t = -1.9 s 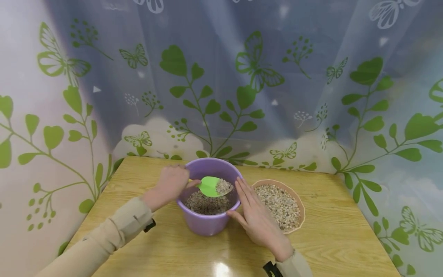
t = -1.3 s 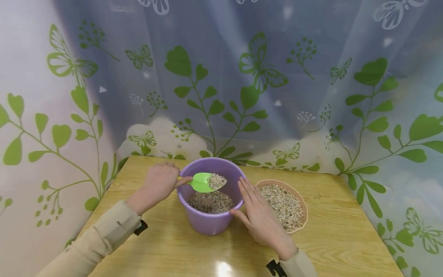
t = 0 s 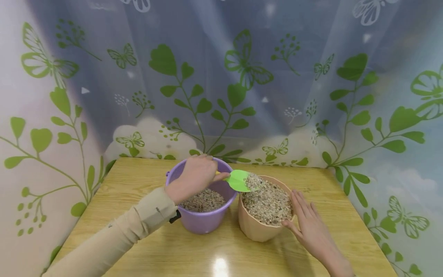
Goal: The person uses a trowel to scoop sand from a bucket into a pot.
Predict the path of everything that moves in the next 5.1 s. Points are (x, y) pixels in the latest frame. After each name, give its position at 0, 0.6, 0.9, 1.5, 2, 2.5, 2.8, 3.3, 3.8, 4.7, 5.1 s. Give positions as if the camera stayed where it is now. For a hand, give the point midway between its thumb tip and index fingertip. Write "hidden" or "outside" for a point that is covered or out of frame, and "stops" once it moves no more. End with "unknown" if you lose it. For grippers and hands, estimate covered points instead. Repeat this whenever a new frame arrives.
green-bladed garden trowel: (236, 180) (252, 197) (253, 197) (248, 190) (242, 178) (211, 169) (193, 174) (183, 195) (186, 201) (194, 204) (194, 204)
left hand: (219, 177) (240, 188) (243, 185) (241, 176) (231, 163) (196, 162) (181, 166) (178, 175) (184, 184) (192, 191) (192, 191)
right hand: (283, 203) (283, 203) (283, 203) (284, 203) (283, 203) (276, 198) (245, 192) (223, 191) (224, 191) unknown

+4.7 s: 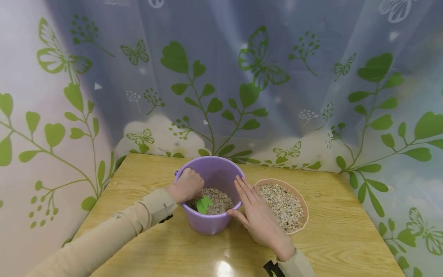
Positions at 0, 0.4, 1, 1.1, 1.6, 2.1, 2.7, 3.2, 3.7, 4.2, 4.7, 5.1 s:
green-bladed garden trowel: (201, 203) (201, 203) (212, 198) (213, 197) (212, 189) (204, 181) (198, 180) (208, 177) (232, 175) (254, 183) (260, 188) (260, 185)
left hand: (200, 190) (200, 190) (205, 188) (205, 187) (201, 181) (192, 177) (185, 179) (193, 175) (217, 174) (241, 177) (251, 179) (254, 175)

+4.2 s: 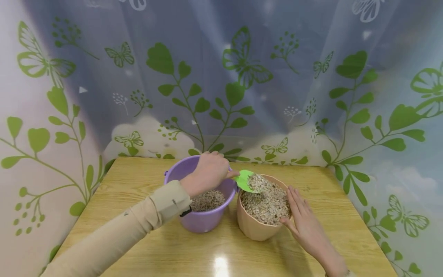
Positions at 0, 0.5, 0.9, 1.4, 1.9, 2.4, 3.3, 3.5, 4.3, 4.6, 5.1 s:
green-bladed garden trowel: (242, 179) (249, 184) (247, 180) (243, 170) (224, 162) (192, 172) (195, 187) (197, 189) (203, 194) (204, 194) (202, 185)
left hand: (229, 174) (239, 176) (241, 171) (232, 157) (209, 156) (181, 165) (188, 170) (190, 174) (198, 185) (196, 185) (188, 180)
right hand: (280, 199) (280, 199) (280, 199) (280, 200) (278, 199) (238, 191) (223, 189) unknown

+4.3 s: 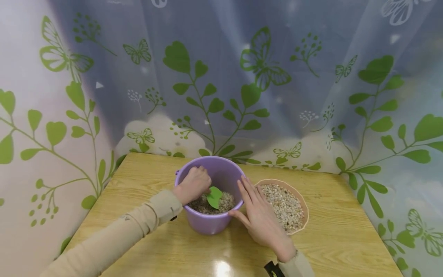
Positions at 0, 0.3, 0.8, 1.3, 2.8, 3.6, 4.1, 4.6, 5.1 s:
green-bladed garden trowel: (213, 195) (214, 195) (213, 187) (202, 184) (221, 178) (264, 200) (259, 196) (254, 187) (250, 176)
left hand: (208, 186) (206, 185) (200, 181) (189, 180) (206, 177) (250, 192) (250, 186) (244, 167) (239, 166)

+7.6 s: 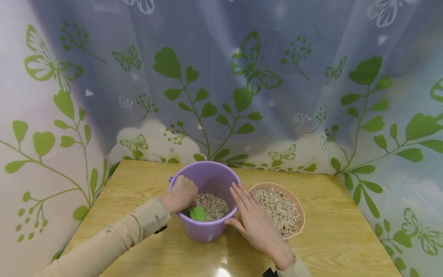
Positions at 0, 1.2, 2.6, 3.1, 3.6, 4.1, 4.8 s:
green-bladed garden trowel: (196, 212) (209, 199) (196, 191) (198, 188) (213, 183) (248, 187) (267, 193)
left hand: (193, 199) (200, 192) (183, 186) (184, 185) (199, 180) (232, 182) (256, 185)

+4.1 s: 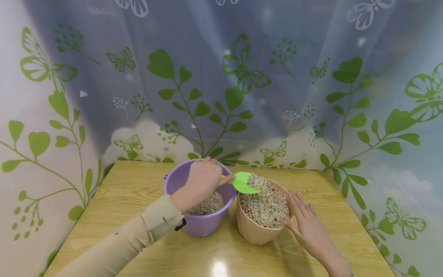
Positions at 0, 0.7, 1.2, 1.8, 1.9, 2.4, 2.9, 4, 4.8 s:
green-bladed garden trowel: (240, 182) (258, 188) (267, 189) (264, 192) (260, 189) (236, 170) (200, 172) (194, 192) (204, 196)
left hand: (225, 177) (248, 180) (258, 182) (255, 178) (252, 175) (222, 163) (189, 168) (187, 178) (199, 185)
right hand: (282, 203) (282, 203) (282, 202) (281, 203) (282, 203) (279, 201) (242, 194) (221, 193) (221, 193)

